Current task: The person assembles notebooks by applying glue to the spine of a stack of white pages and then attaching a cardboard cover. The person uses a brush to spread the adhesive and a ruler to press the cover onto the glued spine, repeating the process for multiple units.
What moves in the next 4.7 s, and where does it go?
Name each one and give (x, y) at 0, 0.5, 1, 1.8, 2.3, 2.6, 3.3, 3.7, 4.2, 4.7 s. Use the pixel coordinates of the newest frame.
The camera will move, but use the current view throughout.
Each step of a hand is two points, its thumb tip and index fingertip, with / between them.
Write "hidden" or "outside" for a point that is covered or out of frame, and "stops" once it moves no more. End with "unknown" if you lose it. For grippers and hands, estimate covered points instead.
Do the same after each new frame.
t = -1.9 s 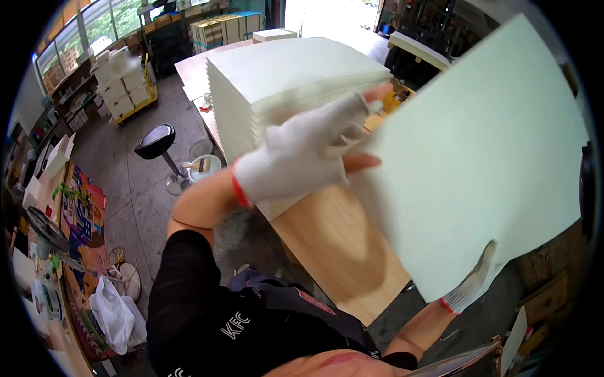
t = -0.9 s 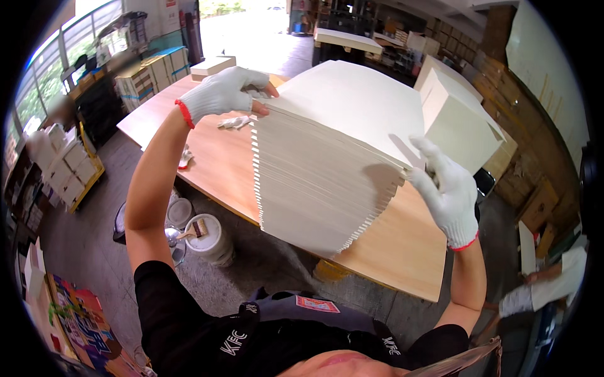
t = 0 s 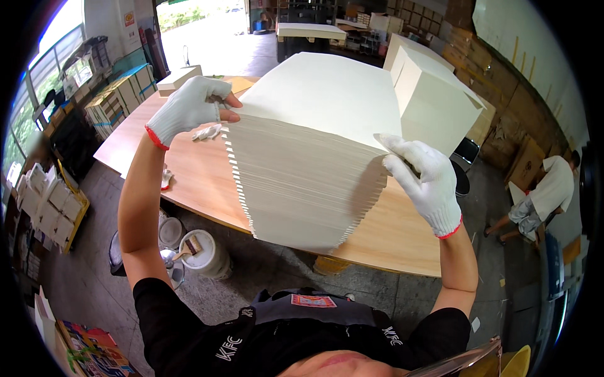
tall stack of white paper: (304, 179) (304, 179) (304, 179) (284, 158) (258, 147) (218, 138) (192, 132) stops
metal-framed eyeglasses: hidden hidden hidden hidden hidden hidden hidden hidden (62, 224) (67, 288)
left hand: (236, 119)/(234, 105) (235, 118)/(234, 107) (206, 128)/(192, 102) (332, 236)/(296, 249) (302, 231)/(273, 236) (257, 213)/(236, 217) (213, 259)/(203, 249) (148, 316)/(152, 321) unknown
right hand: (391, 163)/(387, 141) (391, 161)/(387, 141) (431, 137)/(427, 111) (330, 177)/(317, 180) (300, 179)/(291, 183) (263, 155)/(261, 154) (271, 161)/(264, 165) (157, 219)/(157, 234) (84, 210)/(72, 216) (77, 229)/(83, 234)

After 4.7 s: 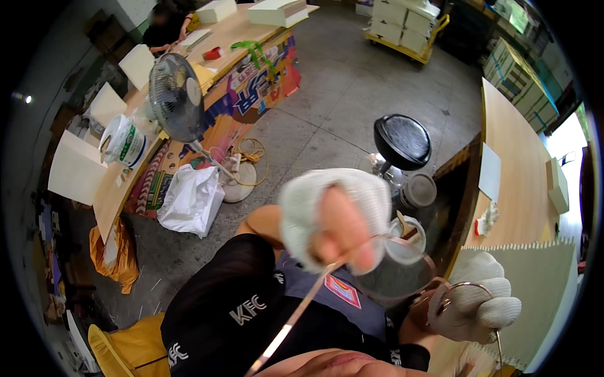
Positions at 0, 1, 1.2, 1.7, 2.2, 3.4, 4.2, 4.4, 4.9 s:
metal-framed eyeglasses: (401, 269) outside (440, 358) (455, 364) (417, 368) (421, 345) hidden hidden hidden
brown glasses case: outside outside outside (449, 373) (417, 374) (439, 369) outside outside (456, 374)
left hand: (300, 266)/(351, 258) (415, 367)/(417, 362) (430, 363)/(428, 358) (417, 357)/(416, 351) (402, 371)/(419, 360) (418, 340)/(419, 333) (413, 335)/(415, 335) (417, 328)/(417, 336) (409, 337)/(410, 330)
right hand: (487, 310)/(477, 301) outside (431, 374)/(443, 368) (445, 368)/(446, 375) (411, 366)/(413, 364) (421, 351)/(426, 346) (431, 363)/(433, 356) (421, 362)/(418, 356) (449, 372)/(448, 366)

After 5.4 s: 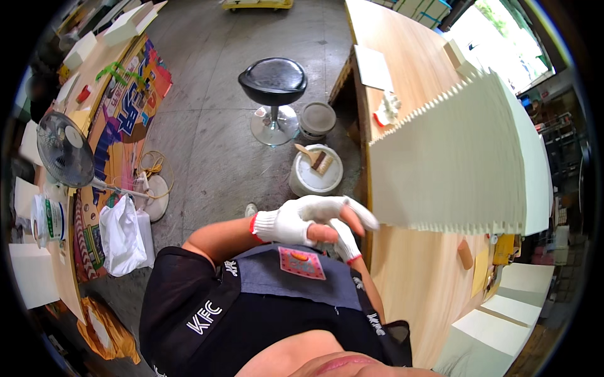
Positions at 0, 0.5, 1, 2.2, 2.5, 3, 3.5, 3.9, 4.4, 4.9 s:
black swivel stool: (273, 81) (273, 81) (273, 81) (276, 93) (276, 86) (272, 92) (271, 84) (272, 82) (271, 82) (274, 57)
left hand: (333, 237)/(352, 238) (96, 175)/(92, 154) (144, 34)/(158, 15) (260, 15)/(263, 17) (283, 17)/(288, 19) (320, 27)/(325, 30) (354, 44)/(368, 47) (356, 43)/(369, 46) (349, 40)/(362, 44) (328, 47)/(341, 44)
right hand: (329, 222)/(324, 220) (259, 154)/(256, 156) (259, 121)/(259, 124) (249, 93)/(253, 102) (267, 71)/(268, 77) (271, 79)/(268, 88) (294, 76)/(294, 90) (291, 91)/(296, 101) (281, 94)/(280, 110) (285, 55)/(288, 59)

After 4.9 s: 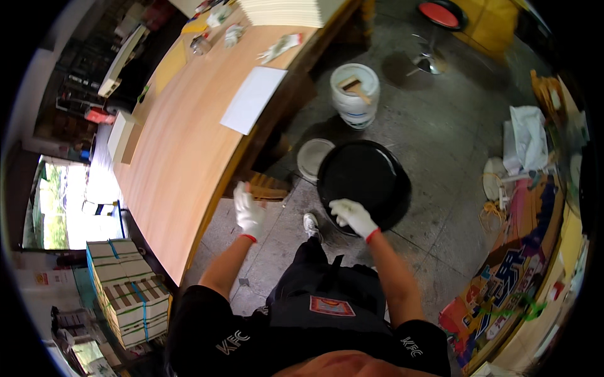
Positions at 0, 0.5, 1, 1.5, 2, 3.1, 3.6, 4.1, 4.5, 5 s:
left hand: (267, 203)/(252, 185) (426, 241)/(441, 228) (539, 313)/(544, 316) unknown
right hand: (337, 208)/(333, 207) (459, 315)/(451, 315) (492, 331)/(489, 329) (503, 337)/(504, 340) (504, 338)/(507, 341) (503, 338)/(505, 340) (504, 338)/(507, 340) (504, 340)/(507, 341) (505, 342)/(508, 344) (504, 279)/(504, 270)

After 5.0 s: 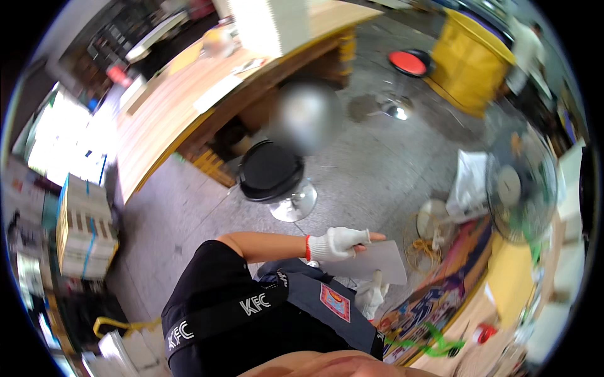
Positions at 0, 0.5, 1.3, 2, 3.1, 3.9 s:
black swivel stool: (271, 172) (271, 172) (277, 179) (286, 166) (269, 124) hidden
printed brown-and-white cover sheets: (368, 264) (283, 199) (166, 182) (162, 97) (188, 76) (188, 76)
left hand: (364, 254)/(375, 250) (266, 224)/(264, 215) (172, 205)/(174, 203) (157, 109)/(158, 110) (179, 144)/(176, 139) (225, 179)/(225, 183)
right hand: (379, 277)/(383, 271) (310, 195)/(309, 186) (263, 203)/(271, 198) (280, 169)/(287, 149) (270, 134)/(273, 138) (290, 137)/(294, 137)

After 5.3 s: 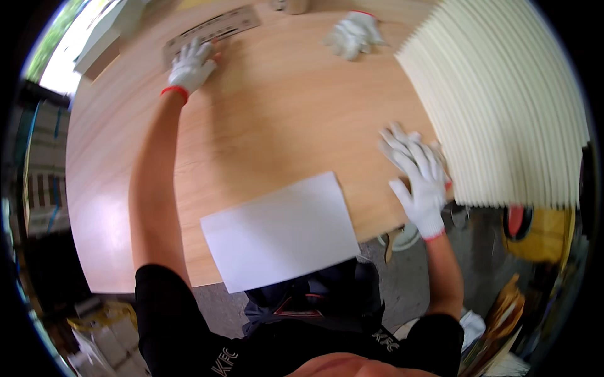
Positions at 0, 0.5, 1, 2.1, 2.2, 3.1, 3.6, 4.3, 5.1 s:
tall stack of white paper: (500, 108) (500, 108) (495, 110) (478, 151) (477, 178) stops
wide wooden glue brush: (390, 245) (390, 245) (390, 245) (390, 245) (390, 245) (393, 215) (419, 234) (449, 232) (377, 218)
round white bucket lid: (401, 239) (401, 239) (401, 239) (401, 239) (401, 239) (394, 215) (384, 211) (397, 218) (384, 277)
left hand: (215, 62)/(215, 43) (349, 83)/(353, 61) (409, 42)/(384, 33) (359, 27)/(354, 28) (363, 37)/(358, 38) (368, 215)/(367, 223) (362, 223)/(345, 213) (374, 228)/(363, 215) (372, 255)/(375, 246)
right hand: (394, 181)/(401, 153) (495, 213)/(505, 199) (510, 159)/(501, 145) (481, 187)/(481, 176) (433, 212)/(439, 202) (394, 218)/(393, 214) (411, 251)/(407, 252) (437, 253)/(437, 236) (379, 222)/(379, 221)

